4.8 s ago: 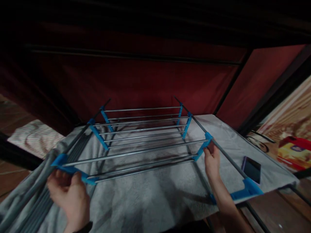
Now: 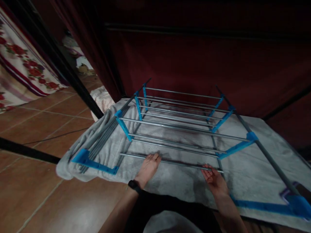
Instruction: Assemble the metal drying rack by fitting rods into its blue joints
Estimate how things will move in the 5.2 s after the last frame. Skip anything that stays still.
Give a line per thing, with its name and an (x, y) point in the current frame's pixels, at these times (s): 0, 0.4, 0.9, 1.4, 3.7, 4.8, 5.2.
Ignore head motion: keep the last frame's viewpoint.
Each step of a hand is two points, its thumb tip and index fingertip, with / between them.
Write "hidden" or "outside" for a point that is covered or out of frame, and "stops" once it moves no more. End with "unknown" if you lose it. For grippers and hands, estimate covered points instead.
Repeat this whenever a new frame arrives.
gray metal rod: (171, 162) (176, 162) (174, 161) (173, 161) (172, 162) (169, 158) (167, 157)
left hand: (156, 162)/(160, 162) (157, 159)/(160, 159) (150, 159)/(154, 156) (150, 160)/(154, 156) (142, 160)/(144, 157) unknown

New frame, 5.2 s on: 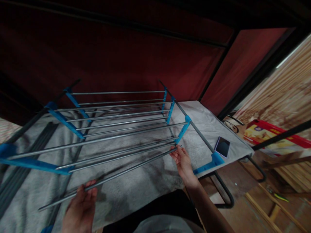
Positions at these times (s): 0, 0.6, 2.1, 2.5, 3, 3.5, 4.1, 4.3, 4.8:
gray metal rod: (124, 172) (122, 173) (143, 168) (145, 167) (144, 168) (130, 170) (123, 171) stops
left hand: (91, 186)/(89, 186) (116, 174)/(113, 177) (82, 185)/(86, 184) (90, 183)/(91, 183) (110, 179)/(108, 182) (102, 181)/(98, 183) (91, 186)/(88, 187) stops
right hand: (178, 147)/(178, 148) (172, 148)/(173, 145) (163, 167)/(163, 165) (164, 166)/(164, 164) (159, 166)/(160, 163) (163, 159)/(164, 158) (168, 153)/(172, 155) (167, 154)/(170, 153) (168, 150)/(172, 154)

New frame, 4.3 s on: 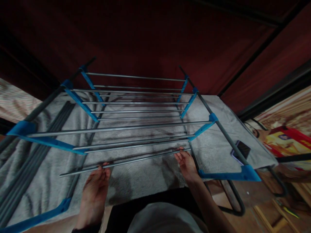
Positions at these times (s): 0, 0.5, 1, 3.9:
gray metal rod: (135, 160) (134, 159) (136, 159) (147, 154)
left hand: (103, 170)/(99, 170) (102, 168)/(100, 169) (99, 169)/(95, 170) (65, 162)/(63, 162)
right hand: (180, 151)/(183, 150) (182, 148)/(185, 152) (188, 144)/(190, 148) (193, 150)/(196, 149)

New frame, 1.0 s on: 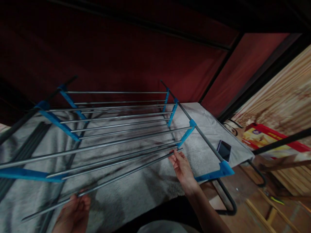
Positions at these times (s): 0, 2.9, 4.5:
gray metal rod: (124, 175) (136, 168) (135, 170)
left hand: (81, 197)/(76, 198) (37, 195)/(33, 195) (103, 185)/(97, 186)
right hand: (175, 151)/(178, 155) (183, 157)/(185, 155) (170, 155)/(171, 152)

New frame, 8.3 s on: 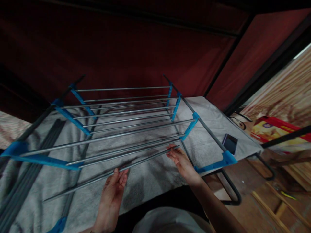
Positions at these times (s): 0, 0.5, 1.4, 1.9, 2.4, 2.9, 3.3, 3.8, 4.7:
gray metal rod: (125, 168) (127, 166) (134, 165) (141, 161) (145, 160) (146, 160) (146, 161) (147, 161) (133, 162)
left hand: (119, 172)/(118, 174) (112, 174)/(111, 171) (107, 176)/(104, 176) (109, 168)/(109, 174) (87, 174)/(87, 178) (90, 176)/(88, 178) (104, 173)/(100, 175) (107, 173)/(103, 175) (97, 176)/(93, 178)

